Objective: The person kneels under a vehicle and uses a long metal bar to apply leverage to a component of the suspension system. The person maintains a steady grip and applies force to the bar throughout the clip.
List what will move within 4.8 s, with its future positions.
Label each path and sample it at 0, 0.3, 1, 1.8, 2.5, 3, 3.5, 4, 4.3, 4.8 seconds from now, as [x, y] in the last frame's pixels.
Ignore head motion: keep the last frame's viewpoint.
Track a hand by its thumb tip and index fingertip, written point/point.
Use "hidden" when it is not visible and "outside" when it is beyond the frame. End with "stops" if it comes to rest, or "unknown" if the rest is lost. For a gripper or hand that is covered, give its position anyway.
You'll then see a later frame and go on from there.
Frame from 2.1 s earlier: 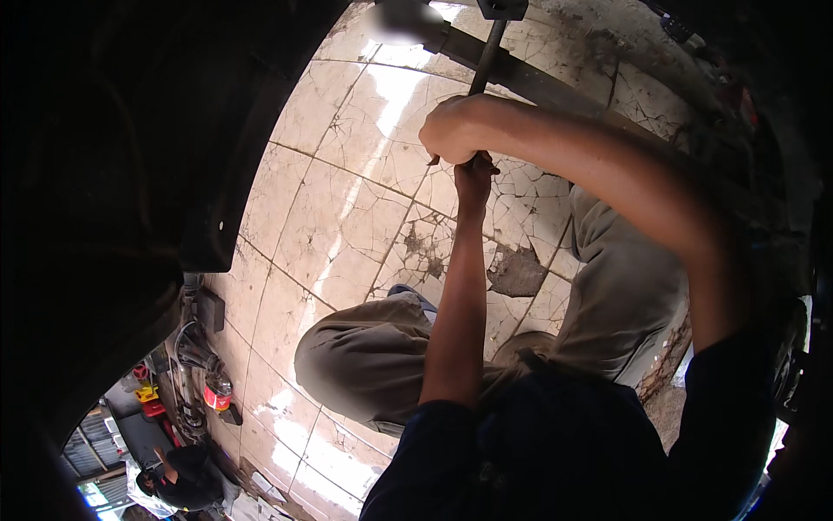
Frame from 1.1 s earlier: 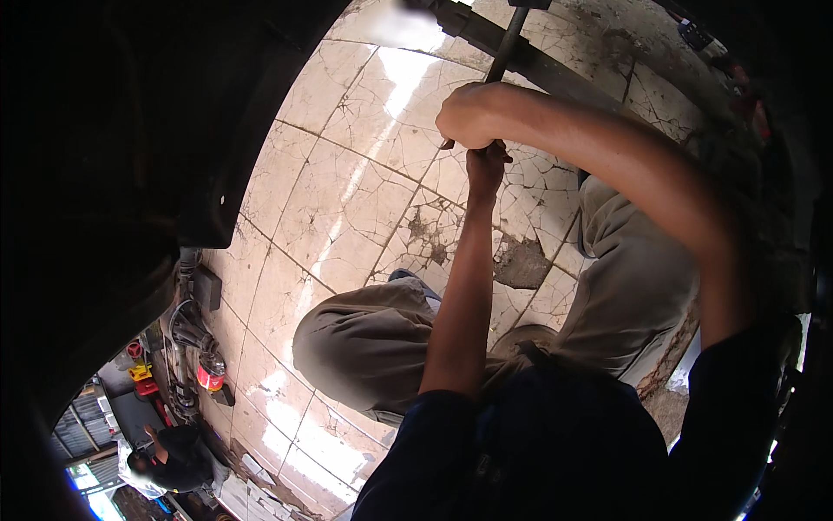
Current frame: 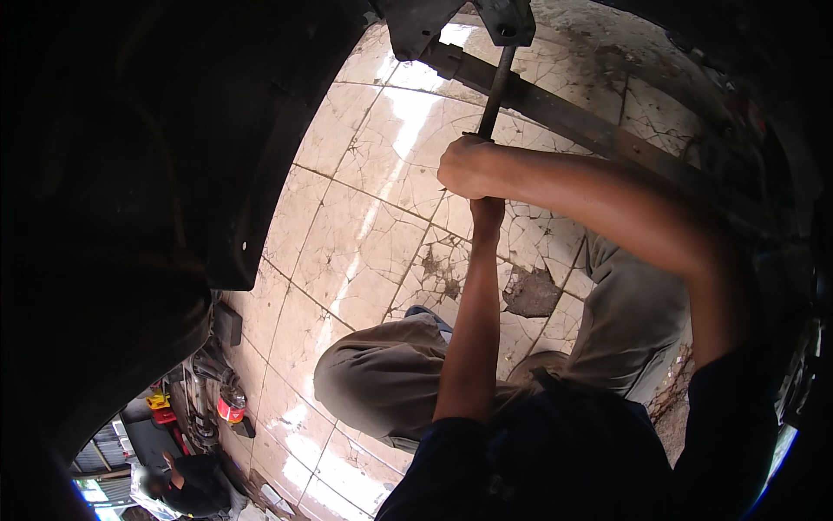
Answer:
long dark metal bar: [491, 112] [494, 109] [498, 107] [501, 107] [497, 110] [514, 103] [491, 110] [497, 106] [492, 112] [493, 121]
left hand: [499, 172]/[487, 162] [503, 176]/[490, 161] [502, 173]/[494, 166] [504, 171]/[512, 173] [506, 172]/[495, 163] [521, 171]/[505, 159] [494, 173]/[487, 164] [502, 172]/[501, 167] [501, 178]/[486, 168] [506, 180]/[489, 168]
right hand: [474, 182]/[471, 177] [475, 185]/[474, 180] [479, 182]/[476, 175] [477, 174]/[476, 171] [479, 179]/[480, 173] [492, 182]/[489, 178] [473, 183]/[470, 178] [481, 182]/[476, 175] [472, 180]/[471, 174] [480, 196]/[471, 187]

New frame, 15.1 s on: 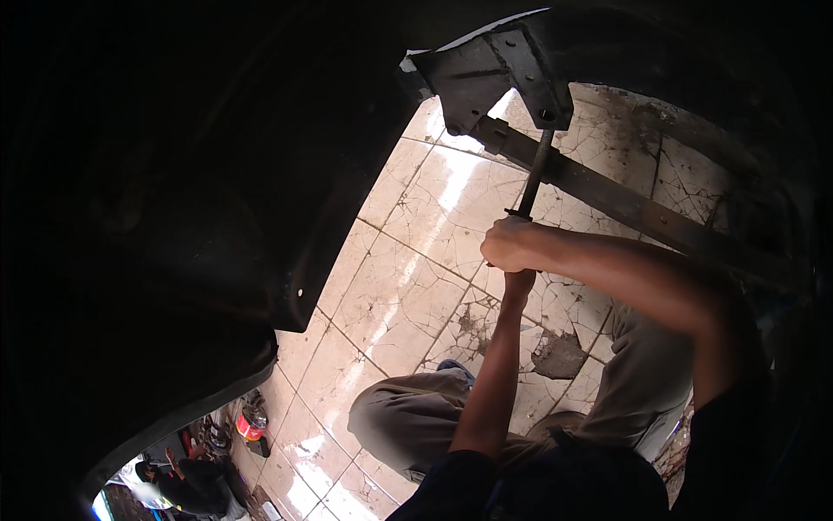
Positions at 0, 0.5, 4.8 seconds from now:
right hand: [509, 262]/[506, 258] [509, 264]/[504, 258] [522, 245]/[521, 239]

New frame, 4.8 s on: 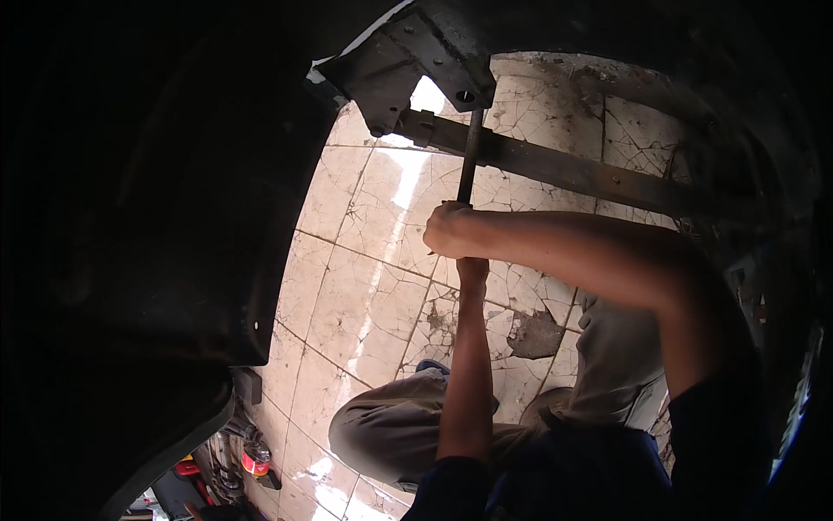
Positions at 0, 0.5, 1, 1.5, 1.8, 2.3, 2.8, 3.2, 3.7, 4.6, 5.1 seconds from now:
left hand: [483, 236]/[470, 222] [473, 242]/[469, 237] [479, 241]/[481, 239] [470, 240]/[474, 250] [475, 248]/[477, 245] [470, 250]/[474, 252] [457, 242]/[455, 235] [467, 240]/[458, 233] [505, 314]/[504, 310] [454, 254]/[467, 248] [460, 258]/[467, 251]
right hand: [456, 241]/[454, 235] [444, 252]/[441, 250] [458, 241]/[451, 240] [445, 239]/[433, 241] [447, 249]/[443, 246] [436, 243]/[422, 247] [450, 238]/[434, 238] [447, 236]/[426, 233] [446, 241]/[438, 238] [453, 253]/[431, 247] [457, 255]/[445, 253]

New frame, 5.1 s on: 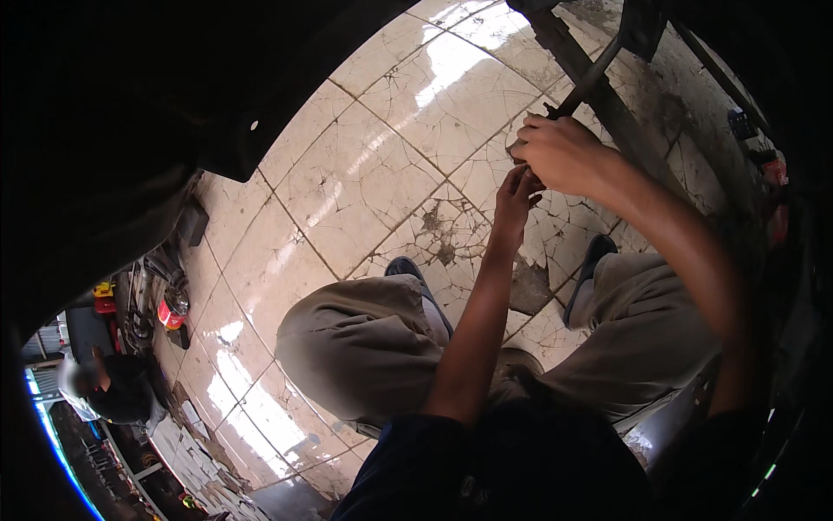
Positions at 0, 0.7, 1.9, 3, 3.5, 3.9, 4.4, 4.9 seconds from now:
left hand: [529, 170]/[534, 168] [547, 160]/[541, 152] [555, 164]/[552, 154] [553, 167]/[547, 151] [544, 160]/[541, 154] [537, 168]/[529, 157] [540, 169]/[541, 169] [541, 170]/[543, 175]
right hand: [541, 164]/[527, 155] [540, 150]/[524, 143] [544, 158]/[537, 152] [542, 157]/[536, 154] [536, 158]/[529, 153] [532, 157]/[517, 153] [543, 151]/[539, 147] [541, 141]/[533, 142]

